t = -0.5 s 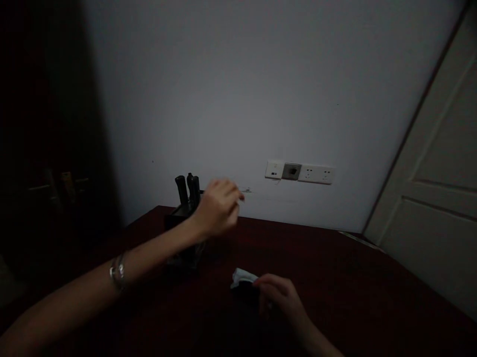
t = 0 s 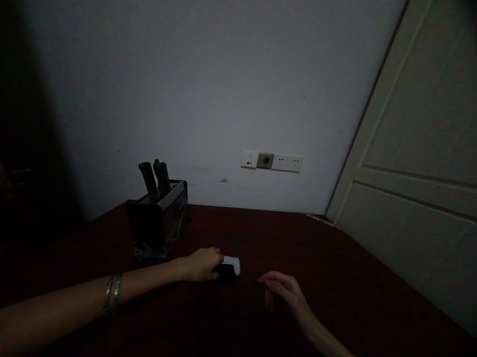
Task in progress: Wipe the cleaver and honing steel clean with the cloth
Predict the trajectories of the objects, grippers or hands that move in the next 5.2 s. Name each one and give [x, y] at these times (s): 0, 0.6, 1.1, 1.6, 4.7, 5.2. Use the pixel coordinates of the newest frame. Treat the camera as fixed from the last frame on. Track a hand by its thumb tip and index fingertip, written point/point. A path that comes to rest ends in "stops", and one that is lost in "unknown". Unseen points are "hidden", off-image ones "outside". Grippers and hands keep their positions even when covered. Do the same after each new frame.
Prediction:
black knife block: [157, 221] [157, 221] [157, 221] [157, 221] [325, 238] [343, 243]
black cloth with white edge: [227, 268] [258, 255] [304, 277] [392, 347] [401, 356] [401, 356]
steel cleaver with black handle: [149, 180] [149, 180] [149, 180] [149, 180] [333, 192] [359, 200]
left hand: [217, 277]/[221, 266] [255, 233]/[252, 231] [274, 262]/[281, 242] outside/[352, 337] [309, 202]/[327, 209] unknown
right hand: [265, 279]/[258, 284] [266, 272]/[262, 258] [326, 271]/[321, 270] [391, 309]/[382, 305] [331, 209]/[326, 210] [355, 218]/[347, 219]

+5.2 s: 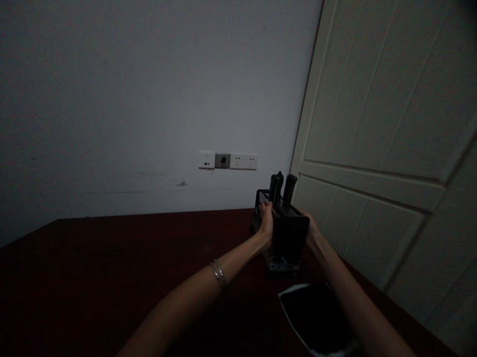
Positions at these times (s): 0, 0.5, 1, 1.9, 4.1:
right hand: [290, 208]/[284, 209] [296, 208]/[294, 207] [224, 243]/[217, 236] [199, 273]/[194, 266] unknown

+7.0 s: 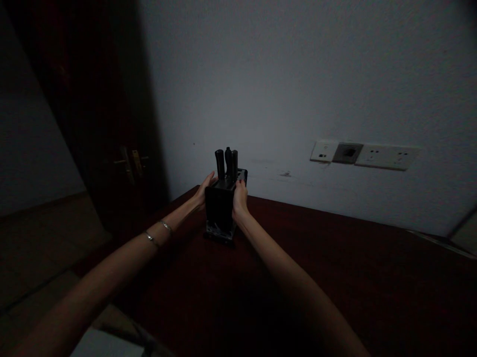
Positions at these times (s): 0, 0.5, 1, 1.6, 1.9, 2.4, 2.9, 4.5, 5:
black cloth with white edge: outside outside outside outside outside outside [416, 338] [212, 276] [214, 274]
left hand: [215, 174]/[227, 179] [217, 176]/[228, 181] [214, 174]/[220, 179] [299, 161]/[317, 164] outside outside [346, 300]/[363, 312] unknown

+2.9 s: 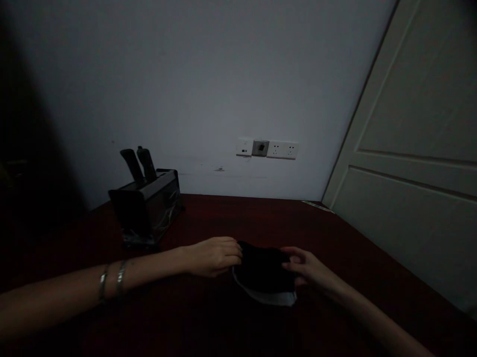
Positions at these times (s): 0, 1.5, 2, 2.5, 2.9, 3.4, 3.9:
black cloth with white edge: [265, 274] [124, 290] [131, 287] [125, 289] stops
right hand: [283, 265]/[280, 252] [149, 269]/[153, 262] [156, 269]/[155, 269] [168, 253]/[169, 255] [208, 248]/[206, 241] [213, 254]/[210, 246] [216, 255]/[209, 247]

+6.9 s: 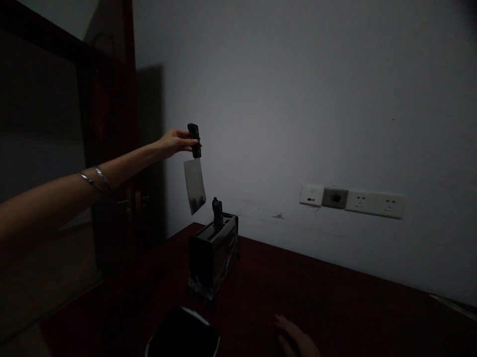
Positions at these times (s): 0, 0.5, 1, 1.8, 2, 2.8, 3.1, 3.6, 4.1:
steel cleaver with black handle: [195, 176] [227, 169] [305, 246] [348, 275] [343, 272] [336, 272] [337, 280] [351, 313] [350, 320]
left hand: [197, 142]/[200, 141] [234, 128]/[236, 125] [311, 215]/[309, 205] [342, 279]/[359, 270] [341, 295]/[366, 288] [336, 352]/[373, 326] [287, 343]/[322, 339] unknown
right hand: [284, 337]/[275, 322] [328, 238]/[319, 250] [348, 254]/[328, 266] [346, 263]/[339, 268] [343, 262]/[341, 272] [348, 283]/[341, 294] [357, 299]/[350, 307] [381, 350]/[379, 355] outside

